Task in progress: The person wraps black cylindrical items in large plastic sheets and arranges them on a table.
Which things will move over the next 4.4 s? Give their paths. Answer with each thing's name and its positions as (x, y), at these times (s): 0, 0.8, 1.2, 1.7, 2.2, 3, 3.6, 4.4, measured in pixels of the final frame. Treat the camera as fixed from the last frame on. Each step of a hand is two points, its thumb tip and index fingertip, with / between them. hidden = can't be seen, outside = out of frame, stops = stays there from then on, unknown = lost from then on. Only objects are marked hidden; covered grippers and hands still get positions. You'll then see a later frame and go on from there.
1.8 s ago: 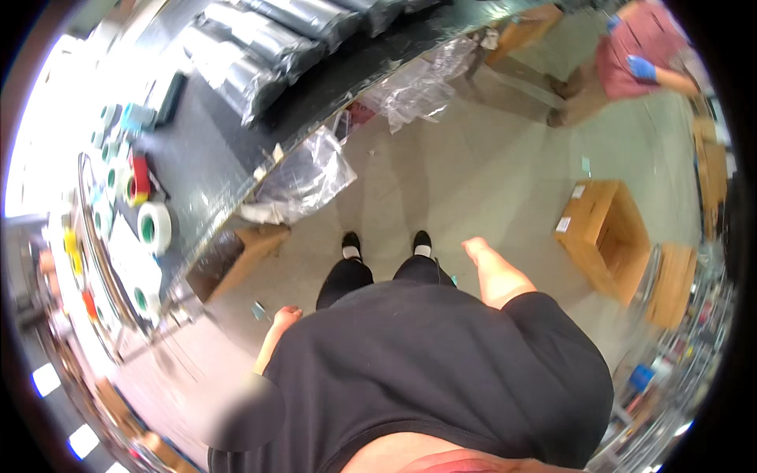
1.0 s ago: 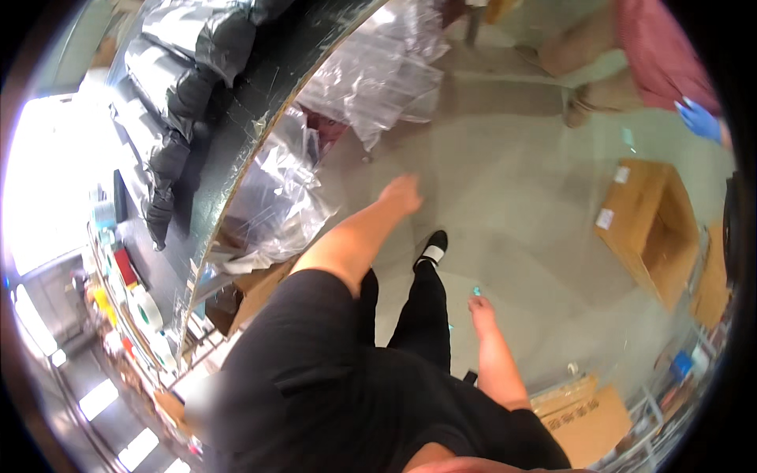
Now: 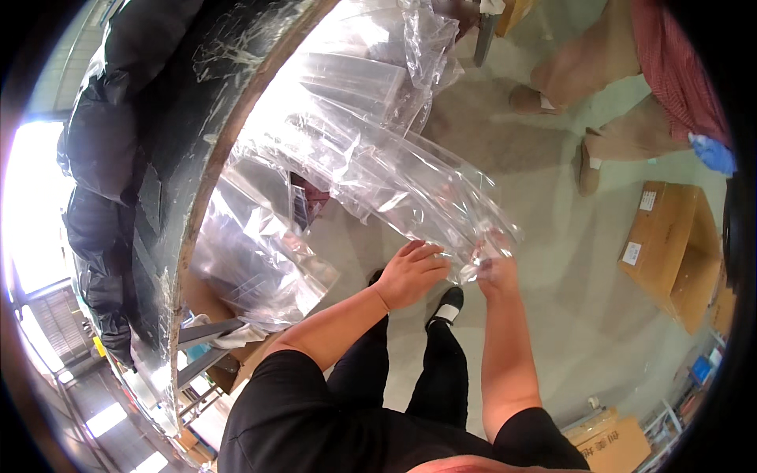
large clear plastic sheet: (396, 177) (436, 321) (419, 456) outside hidden (146, 228) (132, 225) (124, 201)
left hand: (432, 277)/(446, 271) (421, 327)/(425, 322) (358, 433)/(366, 427) unknown
right hand: (491, 239)/(490, 230) (480, 426)/(476, 421) (549, 442)/(551, 431) unknown

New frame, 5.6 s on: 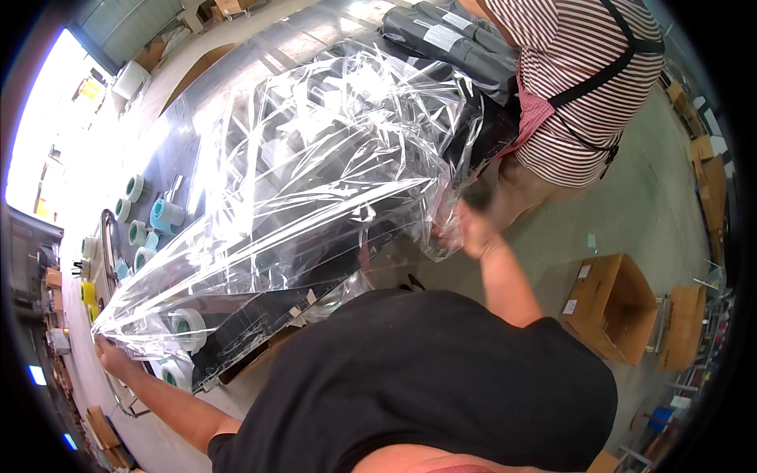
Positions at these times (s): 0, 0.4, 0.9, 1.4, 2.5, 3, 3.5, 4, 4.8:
large clear plastic sheet: (331, 177) (337, 168) (342, 158) (305, 158) (330, 129) (329, 128) (327, 125) (319, 128) (329, 136)
torn strip of clear plastic: hidden hidden hidden (125, 296) (238, 253) (211, 244) (206, 255) (205, 261) (236, 247)
left hand: (95, 332)/(99, 327) (76, 315)/(81, 312) unknown
right hand: (465, 197)/(448, 202) (477, 186)/(479, 190) (503, 261)/(473, 211) (325, 203)/(366, 146) (353, 209)/(372, 176) (353, 210)/(369, 177) (352, 211)/(370, 177) (351, 211)/(368, 176) (356, 217)/(370, 184)

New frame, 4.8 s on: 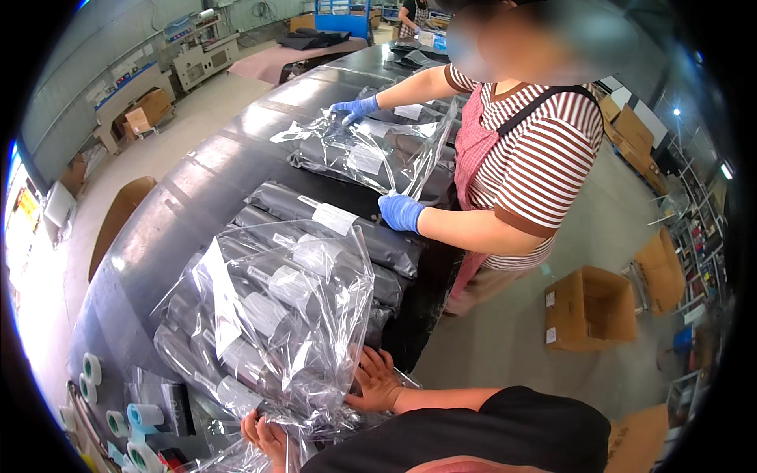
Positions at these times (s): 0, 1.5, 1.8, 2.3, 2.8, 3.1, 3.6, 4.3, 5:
large clear plastic sheet: (284, 319) (279, 323) (291, 358) (397, 416) (461, 451) (438, 445) (423, 428) (400, 324) (388, 349)
torn strip of clear plastic: (242, 455) (225, 462) (242, 468) outside outside outside (374, 464) (368, 412) (360, 416)
left hand: (269, 423)/(264, 420) (257, 410)/(252, 401) (235, 421)/(233, 412) (276, 458)/(270, 457) outside outside/(428, 472) (446, 460)/(443, 460) (382, 371)/(380, 369) (393, 402)/(392, 400)
right hand: (348, 398)/(349, 363) (348, 392)/(359, 346) (354, 427)/(355, 382) (442, 450)/(442, 438) (485, 459)/(482, 457) (469, 466)/(466, 462) (446, 444)/(445, 437) (418, 333)/(423, 322) (345, 343)/(339, 338)

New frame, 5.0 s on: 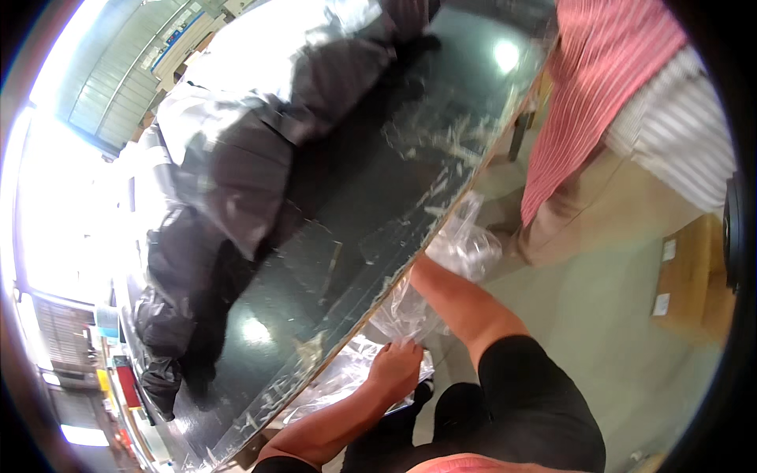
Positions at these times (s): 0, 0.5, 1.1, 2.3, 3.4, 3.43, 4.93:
large clear plastic sheet: (438, 266) (519, 453) hidden hidden hidden hidden hidden
torn strip of clear plastic: (349, 372) (330, 424) hidden hidden hidden hidden outside
left hand: (413, 364)/(414, 359) (383, 450)/(382, 443) outside/(327, 464) unknown
right hand: (379, 246)/(371, 239) outside unknown

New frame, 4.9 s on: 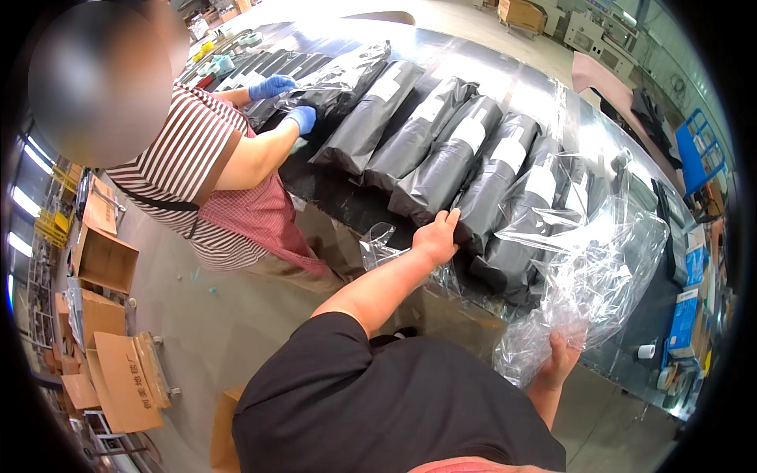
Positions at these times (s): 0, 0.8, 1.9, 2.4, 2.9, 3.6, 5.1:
large clear plastic sheet: (585, 278) (572, 246) (503, 191) (508, 197) (508, 197) hidden hidden
torn strip of clear plastic: (396, 254) (412, 268) (408, 252) (395, 270) (488, 378) outside outside
black wrapped roll with white label: (497, 177) (499, 179) (472, 161) (486, 166) hidden hidden hidden
left hand: (456, 249)/(455, 213) (480, 247)/(447, 213) (414, 183)/(438, 199) (415, 235)/(407, 210) (534, 379)/(541, 365) (546, 376)/(545, 364) unknown
right hand: (557, 337)/(573, 311) (563, 280)/(571, 259) (508, 190)/(502, 180) (516, 219)/(523, 203) (468, 388)/(480, 360) outside outside

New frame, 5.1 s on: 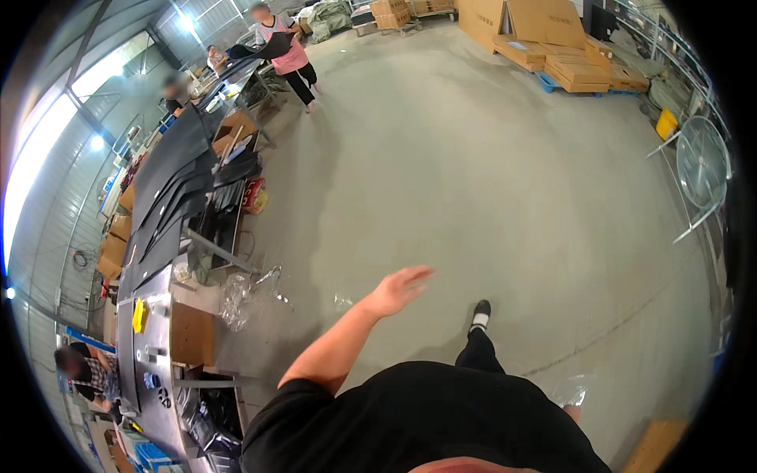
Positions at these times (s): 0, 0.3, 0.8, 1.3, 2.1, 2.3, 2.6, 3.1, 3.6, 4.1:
torn strip of clear plastic: (568, 390) (584, 285) (532, 161) (472, 92) (406, 47) (395, 42) (374, 36) (348, 39) (327, 42) (315, 45)
left hand: (420, 293)/(424, 277) (437, 22)/(449, 13) (422, 6)/(427, 2) (359, 115)/(357, 118) (345, 52)/(343, 56) (342, 65)/(341, 68) (331, 69)/(331, 71) (310, 48)/(309, 51) (304, 60)/(305, 61) (286, 69)/(285, 71)
right hand: (566, 399)/(565, 400) (577, 276)/(580, 275) (532, 153)/(538, 151) (479, 90)/(478, 89) (417, 49)/(420, 50) (395, 41)/(396, 42) (369, 37)/(371, 38) (356, 39)/(358, 40) (325, 41)/(326, 42) (312, 49)/(312, 50)

